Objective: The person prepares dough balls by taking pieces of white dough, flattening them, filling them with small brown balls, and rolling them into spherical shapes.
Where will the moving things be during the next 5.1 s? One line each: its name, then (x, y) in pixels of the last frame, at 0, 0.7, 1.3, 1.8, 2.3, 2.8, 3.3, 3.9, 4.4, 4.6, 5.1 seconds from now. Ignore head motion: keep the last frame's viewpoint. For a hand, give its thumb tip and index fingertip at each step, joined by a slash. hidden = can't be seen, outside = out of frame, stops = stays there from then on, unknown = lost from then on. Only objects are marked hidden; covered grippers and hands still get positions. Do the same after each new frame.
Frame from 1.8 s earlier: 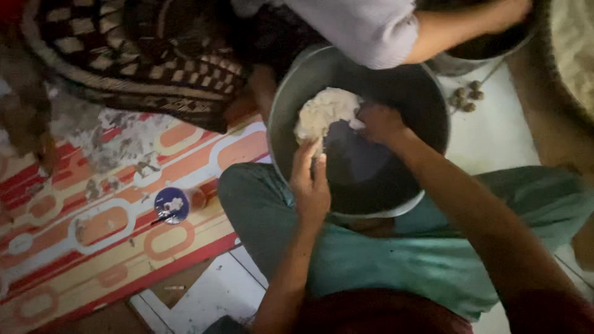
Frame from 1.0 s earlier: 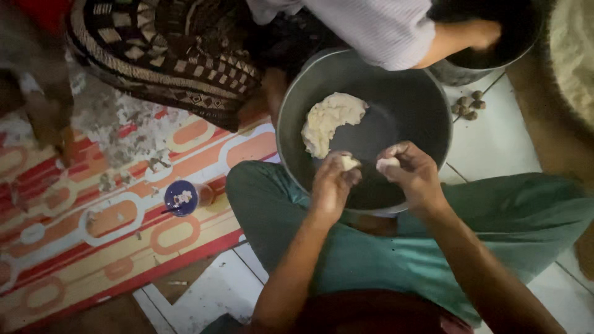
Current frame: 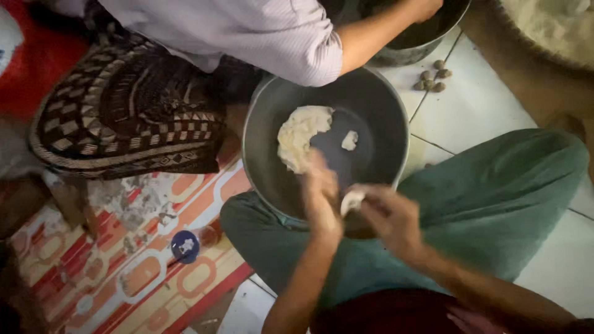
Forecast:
white dough piece: (351, 200) (335, 176) (336, 180) (331, 182) (346, 156) (378, 185) (363, 234) (320, 219) (296, 214) (296, 213) (314, 221)
small brown filling ball: hidden hidden hidden (437, 80) (410, 119) (388, 176) (364, 235) (323, 220) (298, 214) (298, 212) hidden
left hand: (305, 171)/(313, 153) (337, 176)/(336, 165) (337, 177)/(338, 169) (335, 180)/(334, 172) (347, 175)/(346, 153) (377, 213)/(356, 180) (354, 238)/(361, 224) (312, 225)/(318, 206) (294, 222)/(291, 203) (297, 223)/(291, 202) (313, 231)/(312, 221)
right hand: (367, 202)/(357, 189) (452, 81)/(453, 69) (480, 42)/(481, 39) (437, 76)/(447, 74) (424, 129)/(421, 115) (386, 195)/(386, 180) (372, 245)/(379, 222) (359, 140)/(358, 128) (329, 123)/(332, 118) (326, 144)/(325, 140) (325, 232)/(321, 216)

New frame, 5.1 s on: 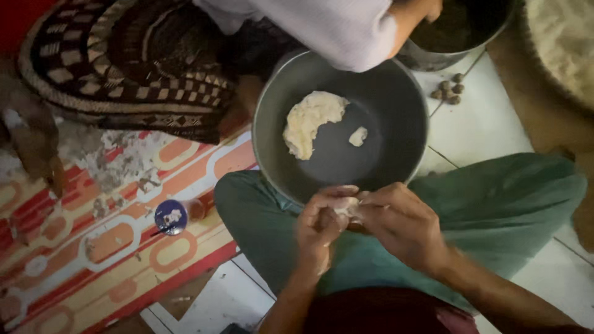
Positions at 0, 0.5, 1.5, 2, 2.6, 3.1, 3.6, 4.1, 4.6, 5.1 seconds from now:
white dough piece: (347, 207) (472, 156) hidden hidden hidden hidden hidden hidden hidden hidden
white dough piece: (358, 136) (358, 136) (352, 141) (356, 171) (380, 174) (400, 178) (348, 165) (363, 170) (426, 173) (398, 234)
small white dough scrap: hidden hidden hidden (378, 164) (370, 122) stops
small brown filling ball: hidden hidden hidden hidden hidden hidden hidden (467, 96) (437, 155) (399, 231)
left hand: (343, 216)/(345, 206) (367, 181)/(377, 158) (323, 164)/(314, 145) (346, 166)/(358, 163) (348, 181)/(348, 148) (375, 164)/(376, 146) (350, 165)/(350, 155) (368, 169)/(363, 158) (422, 188)/(417, 161) (391, 242)/(395, 207)
right hand: (357, 220)/(359, 203) (484, 168)/(473, 149) (357, 149)/(357, 133) (369, 171)/(370, 159) (342, 209)/(370, 167) (399, 185)/(403, 167) (460, 97)/(458, 87) (465, 106)/(465, 94) (425, 182)/(414, 172) (401, 246)/(429, 210)

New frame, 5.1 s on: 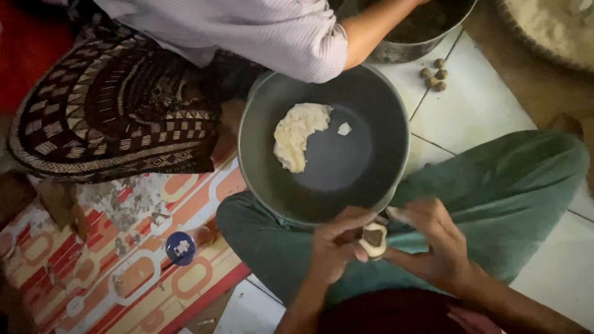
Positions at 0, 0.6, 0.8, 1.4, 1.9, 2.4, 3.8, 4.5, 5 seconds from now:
white dough piece: (373, 240) (373, 239) (370, 237) (417, 155) hidden hidden hidden hidden hidden
left hand: (368, 250)/(369, 214) (357, 252)/(354, 208) (359, 244)/(362, 224) (339, 218)/(342, 195) (249, 187)/(257, 160) (306, 169)/(303, 148) (292, 144)/(298, 135) (320, 156)/(337, 141) (289, 136)/(300, 128)
right hand: (379, 252)/(394, 214) (382, 259)/(385, 219) (380, 253)/(386, 233) (437, 158)/(427, 156) (381, 133)/(373, 129) (305, 176)/(303, 159) (299, 178)/(304, 156) (334, 93)/(347, 94) (345, 141)/(332, 113)

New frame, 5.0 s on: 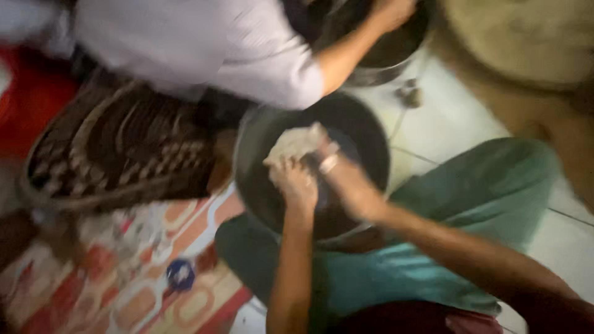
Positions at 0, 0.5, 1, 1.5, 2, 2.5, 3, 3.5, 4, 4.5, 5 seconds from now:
large white dough piece: hidden hidden hidden hidden hidden hidden hidden hidden hidden (287, 186) (352, 195)
left hand: (281, 162)/(292, 154) (256, 176)/(282, 154) (277, 175)/(286, 150) (289, 164)/(316, 146) (326, 169)/(340, 150) (309, 171)/(322, 153) (269, 160)/(306, 145) (270, 173)/(296, 161) (302, 191)/(302, 179) (248, 199)/(234, 190) (254, 203)/(241, 193)
right hand: (330, 163)/(317, 139) (304, 182)/(291, 186) (316, 161)/(302, 179) (313, 158)/(326, 146) (329, 130)/(334, 124) (311, 174)/(310, 151) (290, 204)/(282, 171) (301, 189)/(301, 176) (324, 175)/(320, 166) (279, 180)/(271, 167) (346, 191)/(339, 187)

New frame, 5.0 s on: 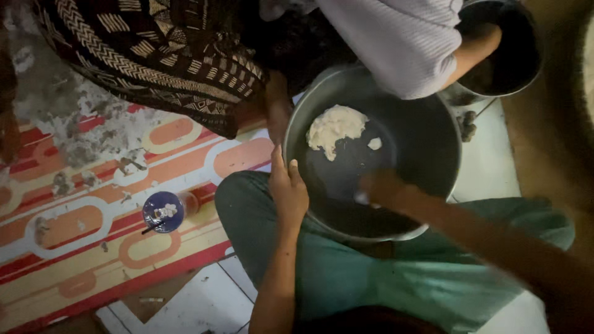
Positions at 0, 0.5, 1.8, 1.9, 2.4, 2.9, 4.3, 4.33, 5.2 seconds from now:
large white dough piece: (363, 197) (368, 128) (375, 179) (355, 186) (331, 179) (367, 192) (335, 174) (341, 177) (337, 171)
left hand: (292, 160)/(280, 143) (293, 162)/(281, 144) (295, 161)/(284, 144) (296, 163)/(284, 146) (295, 163)/(284, 146) (293, 160)/(282, 142) (321, 155)/(336, 142) (326, 158)/(340, 143) (305, 154)/(346, 148)
right hand: (359, 191)/(354, 184) (367, 150)/(370, 136) (368, 192)/(361, 182) (356, 200)/(350, 194) (346, 183)/(334, 168) (375, 185)/(366, 184) (390, 162)/(381, 144) (399, 153)/(389, 137) (343, 168)/(362, 140)

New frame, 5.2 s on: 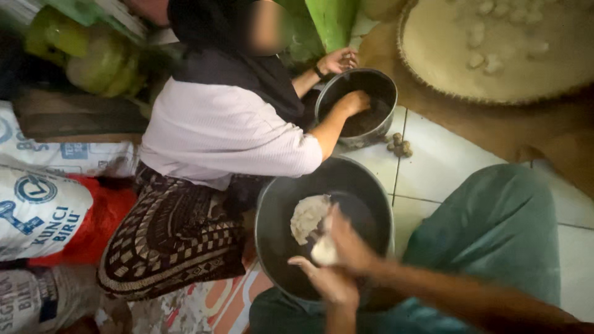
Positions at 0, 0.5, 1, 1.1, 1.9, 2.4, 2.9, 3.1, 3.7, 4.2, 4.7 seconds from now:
large white dough piece: (324, 250) (316, 236) (318, 226) (312, 235) (332, 239) (324, 226) (316, 212) (330, 228) (348, 244) (359, 216) (359, 216)
left hand: (291, 256)/(323, 228) (288, 238)/(310, 217) (292, 228)/(305, 208) (282, 232)/(308, 208) (318, 245)/(315, 223) (293, 242)/(301, 225) (302, 221)/(295, 206) (325, 227)/(325, 218) (324, 239)/(331, 230) (321, 256)/(319, 235) (353, 250)/(354, 233)
right hand: (323, 247)/(325, 216) (319, 241)/(319, 206) (306, 204)/(307, 184) (314, 224)/(312, 204) (331, 251)/(331, 225) (326, 243)/(316, 226) (322, 214)/(322, 202) (332, 235)/(330, 224) (343, 229)/(337, 208) (349, 241)/(345, 211) (366, 248)/(363, 231)

